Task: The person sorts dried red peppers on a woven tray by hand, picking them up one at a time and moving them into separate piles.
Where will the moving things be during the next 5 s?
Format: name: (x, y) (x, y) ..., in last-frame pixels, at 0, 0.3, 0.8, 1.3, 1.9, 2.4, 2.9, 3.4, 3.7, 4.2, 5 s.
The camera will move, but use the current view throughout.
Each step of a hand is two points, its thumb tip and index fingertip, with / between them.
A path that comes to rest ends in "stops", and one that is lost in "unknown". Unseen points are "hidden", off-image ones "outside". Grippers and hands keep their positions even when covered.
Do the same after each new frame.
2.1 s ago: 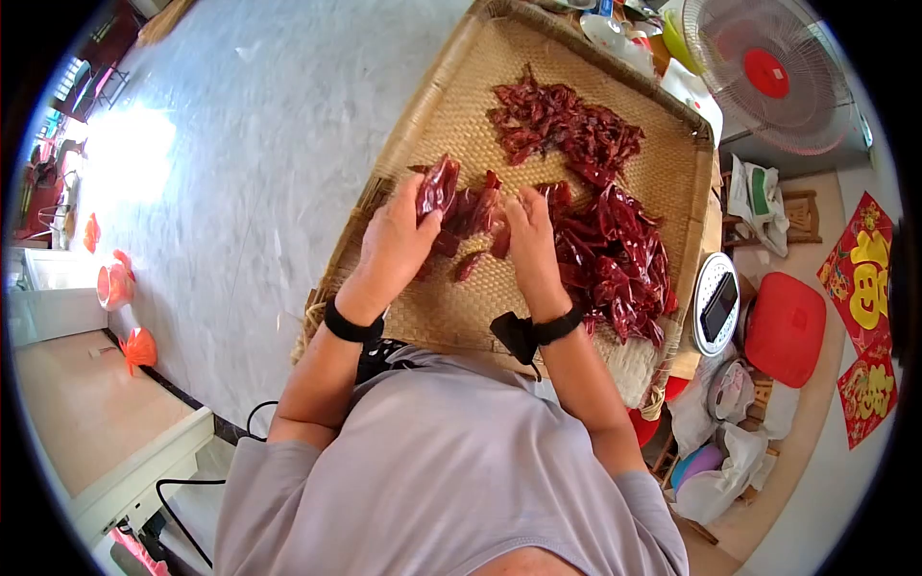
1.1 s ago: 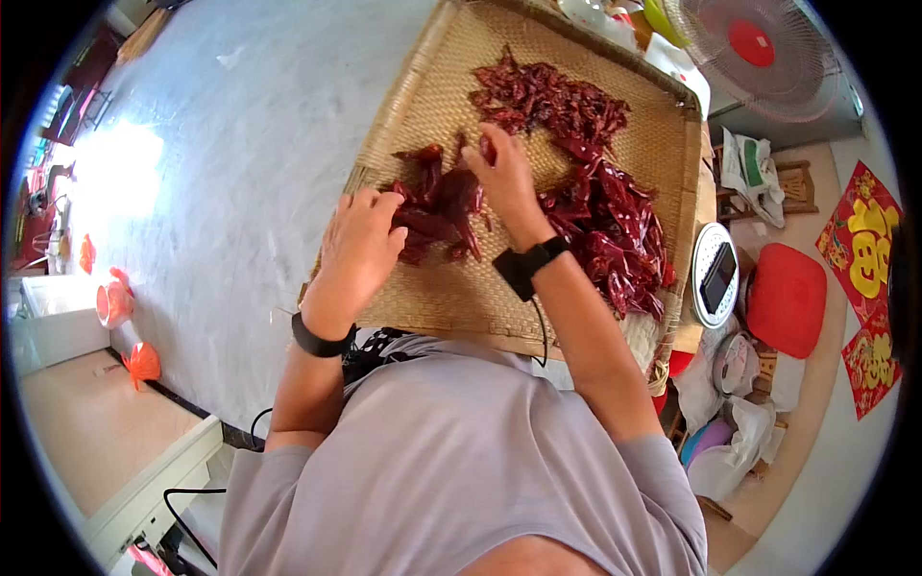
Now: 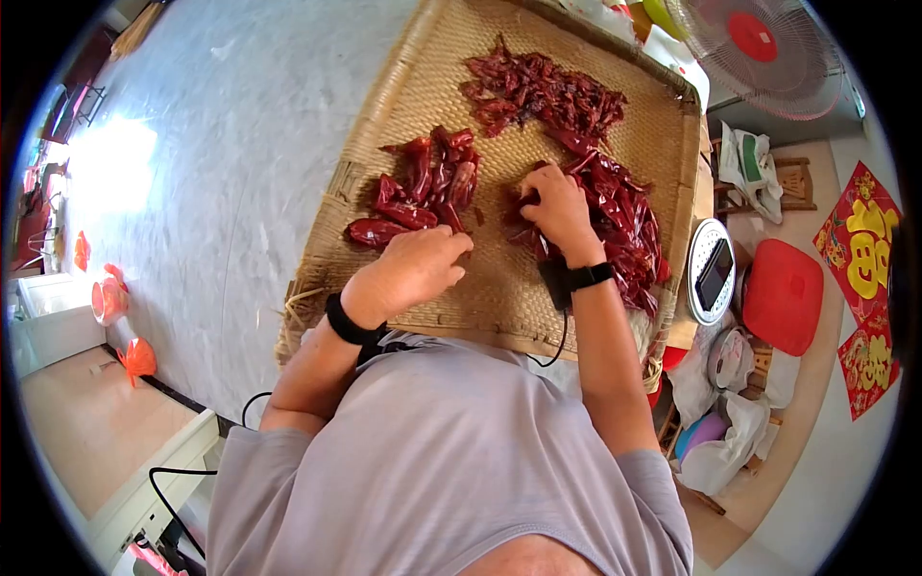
flat dried red pepper: (530, 194) (534, 183) (451, 203) (415, 215) (371, 214) (371, 214) hidden hidden hidden hidden hidden
long glossy dried red pepper: hidden (535, 229) (521, 225) (471, 233) (453, 225) (455, 226) (421, 175) (429, 173) stops
wide dark dried red pepper: hidden (507, 185) (507, 185) (507, 185) (507, 185) (507, 185) (502, 188) (447, 147) stops
broad dried red pepper: hidden hidden hidden hidden hidden hidden (571, 142) (571, 142) (577, 140) (494, 117) (478, 115)
left hand: (458, 272)/(465, 247) (469, 233)/(472, 205) (441, 219)/(423, 211) (402, 215)/(404, 191) (435, 226)/(432, 204) (433, 225)/(419, 213) (397, 169)/(377, 144) (421, 201)/(420, 173) (419, 208)/(418, 183) (435, 196)/(435, 181) (463, 232)/(462, 219)
right hand: (528, 213)/(527, 192) (537, 193)/(541, 178) (510, 223)/(516, 211) (487, 221)/(487, 207) (451, 226)/(457, 216) (482, 202)/(479, 199) (501, 206)/(518, 171) (505, 156)/(517, 122) (577, 155)/(586, 137) (488, 139)/(509, 114) (581, 169)/(572, 166)

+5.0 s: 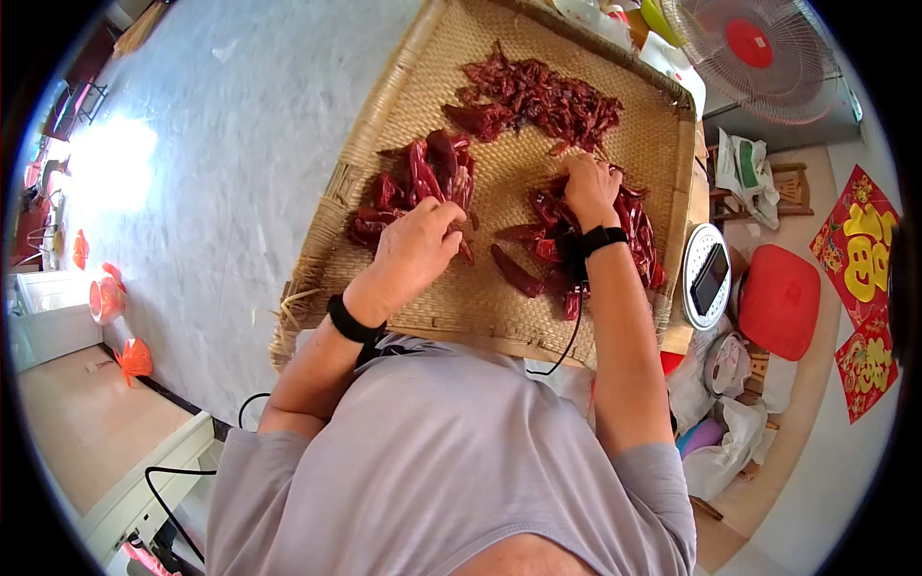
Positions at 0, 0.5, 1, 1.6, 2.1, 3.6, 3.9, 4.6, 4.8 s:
slender dried red pepper: (573, 167) (479, 159) (492, 164) stops
long pointed dried red pepper: (521, 233) (521, 233) (521, 233) (510, 230) (501, 236) (483, 248) (424, 213) stops
smooth dark dried red pepper: hidden hidden hidden hidden hidden hidden (586, 276) (501, 274) (449, 284)
left hand: (458, 235)/(457, 223) (457, 239)/(457, 221) (456, 240)/(456, 222) (472, 261)/(474, 244) (497, 226)/(485, 225) (452, 249)/(453, 239) (399, 220)/(396, 193) (479, 281)/(482, 268) (432, 281)/(433, 275)
right hand: (576, 174)/(568, 172) (526, 175)/(523, 148) (541, 203)/(546, 186) (528, 234)/(531, 219) (502, 247)/(499, 232) (547, 280)/(554, 254) (576, 280)/(588, 257) (534, 267)/(534, 261) (567, 273)/(574, 248)

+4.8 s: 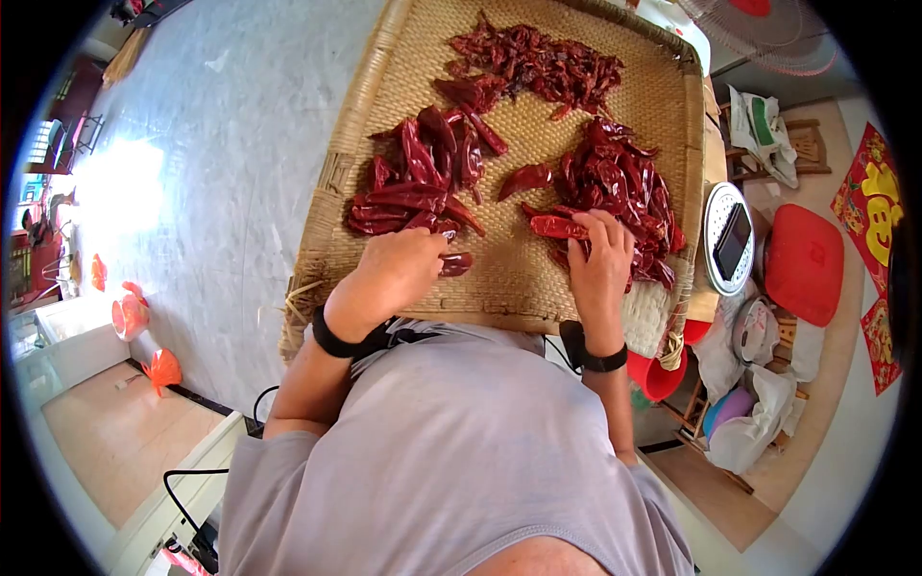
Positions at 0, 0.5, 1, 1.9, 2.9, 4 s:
bright red dried pepper: (558, 226) (572, 212) (517, 230) (453, 196) stops
dark red dried pepper: hidden hidden (552, 248) (490, 246) (454, 251) (454, 251)
left hand: (434, 262)/(435, 255) (454, 240)/(454, 225) (498, 238)/(495, 227) (479, 243)/(483, 220) (430, 236)/(430, 207) (464, 236)/(451, 211)
right hand: (578, 242)/(583, 214) (599, 231)/(605, 212) (546, 248)/(547, 230) (509, 241)/(506, 231) (522, 196)/(529, 170) (594, 277)/(608, 267)

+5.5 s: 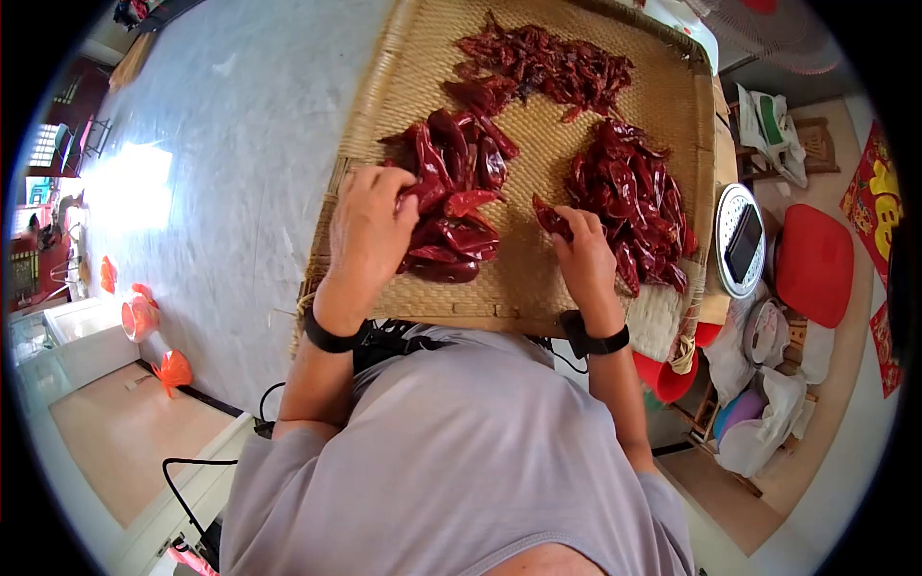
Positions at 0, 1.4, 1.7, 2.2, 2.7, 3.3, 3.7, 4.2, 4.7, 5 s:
long tapered dried red pepper: (552, 219) (409, 203) stops
tapered dried red pepper: hidden (576, 253) (528, 246) (487, 207) (487, 220) stops
short dried red pepper: hidden hidden hidden (594, 244) (572, 255) (515, 248) (531, 221) (531, 221) hidden hidden
thin dried red pepper: hidden hidden hidden hidden hidden (579, 271) (551, 270) (502, 220) hidden hidden
wrinkled dried red pepper: hidden hidden hidden hidden hidden (578, 217) (578, 217) (573, 221) (550, 223) (550, 223)
smooth flat dried red pepper: hidden hidden hidden hidden hidden (614, 260) (614, 260) (614, 260) (563, 264) (553, 277)
left hand: (410, 199)/(409, 184) (529, 269)/(528, 233) (513, 263)/(512, 236) (479, 238)/(485, 220) (530, 275)/(534, 242) (514, 267)/(515, 242) (540, 266)/(535, 253) (501, 231)/(501, 202) (537, 276)/(552, 243) (534, 288)/(545, 255)
right hand: (559, 238)/(561, 209) (578, 256)/(598, 216) (554, 234)/(548, 221) (592, 249)/(610, 224) (555, 254)/(564, 241) (589, 281)/(597, 274) (555, 284)/(555, 273) (570, 258)/(576, 230) (578, 271)/(576, 253) (583, 279)/(580, 263)

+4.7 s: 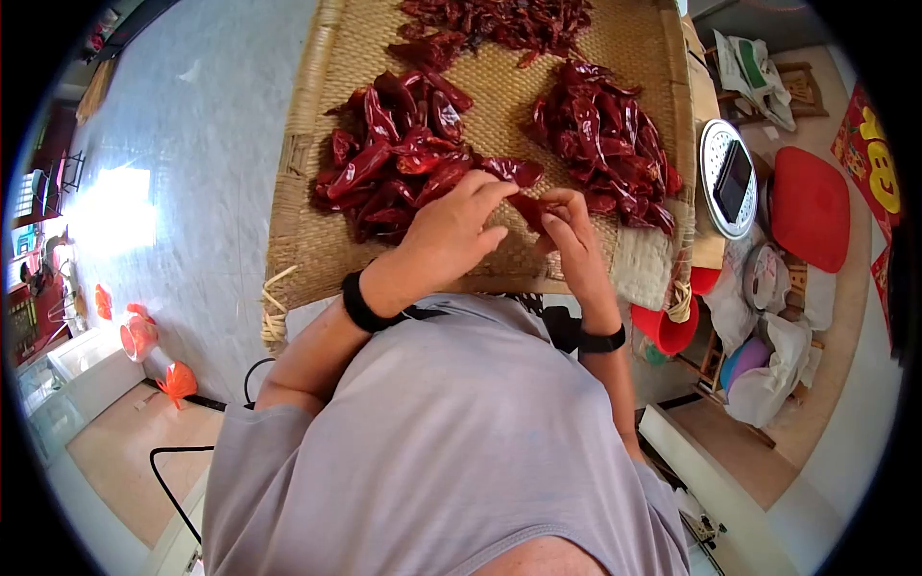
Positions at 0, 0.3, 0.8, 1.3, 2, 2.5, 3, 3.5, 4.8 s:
smooth flat dried red pepper: (530, 212) (520, 226) (494, 191) (491, 182) hidden hidden hidden hidden hidden
dark maroon dried pepper: hidden hidden (599, 203) (592, 200) (387, 189) hidden hidden hidden hidden
large dried red pepper: hidden hidden hidden hidden (498, 190) (465, 205) (485, 190) (506, 191) hidden
dried red pepper: hidden hidden hidden hidden hidden hidden (598, 164) (605, 161) (503, 190)
left hand: (500, 226)/(512, 189) (499, 240)/(508, 204) (474, 238)/(483, 205) (496, 228)/(498, 196) (389, 188)/(361, 181) (443, 214)/(446, 179) (465, 206)/(462, 169) (541, 227)/(534, 201) (510, 203)/(504, 173)
right hand: (547, 217)/(544, 199) (554, 226)/(550, 209) (597, 217)/(597, 192) (599, 216)/(600, 195) (535, 185)/(524, 161) (489, 207)/(477, 191) (593, 173)/(590, 154) (591, 171)/(605, 150) (609, 165)/(613, 138)

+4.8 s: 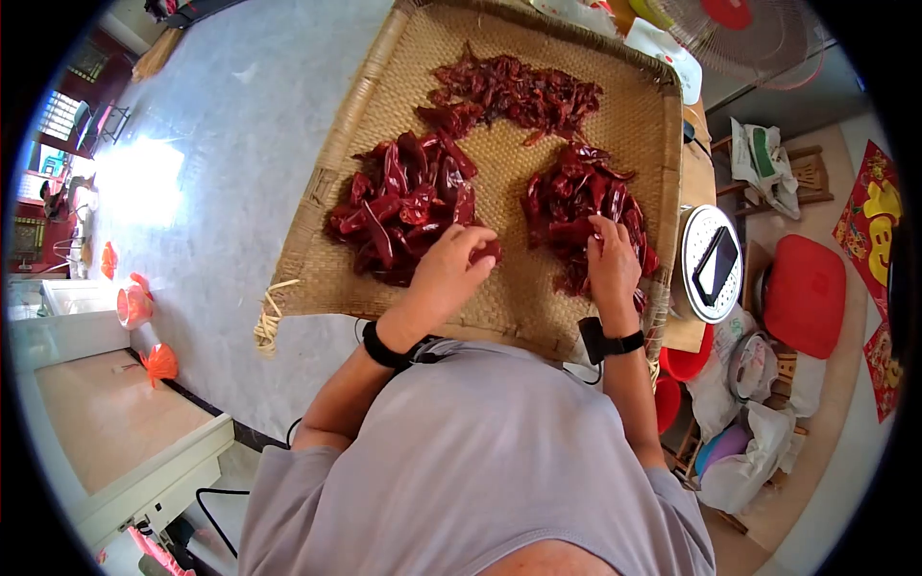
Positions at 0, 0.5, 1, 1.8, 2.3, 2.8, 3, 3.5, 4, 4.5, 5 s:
dried red pepper: (486, 251) (479, 218) hidden hidden hidden hidden hidden hidden hidden hidden hidden
dried red pepper: (573, 230) (526, 242) (452, 200) hidden hidden hidden hidden hidden hidden hidden hidden
glossy dried red pepper: hidden hidden (516, 226) (461, 196) (448, 208) (448, 208) hidden hidden hidden hidden hidden
stubby dried red pepper: hidden hidden hidden (532, 195) (525, 197) (516, 192) (479, 211) (425, 170) (418, 164) stops
left hand: (488, 263)/(489, 236) (513, 269)/(506, 253) (451, 210)/(444, 183) (450, 192)/(450, 178) (477, 235)/(480, 218) (482, 243)/(481, 225) (483, 225)/(468, 205) (450, 203)/(445, 176) (465, 226)/(467, 204) (476, 230)/(481, 209) (447, 196)/(445, 175)
right hand: (588, 242)/(594, 217) (531, 265)/(536, 248) (514, 247)/(522, 208) (523, 230)/(524, 196) (525, 229)/(528, 208) (510, 229)/(510, 207) (495, 244)/(480, 236) (572, 180)/(567, 152) (584, 176)/(578, 156) (561, 171)/(562, 161) (580, 170)/(586, 149)

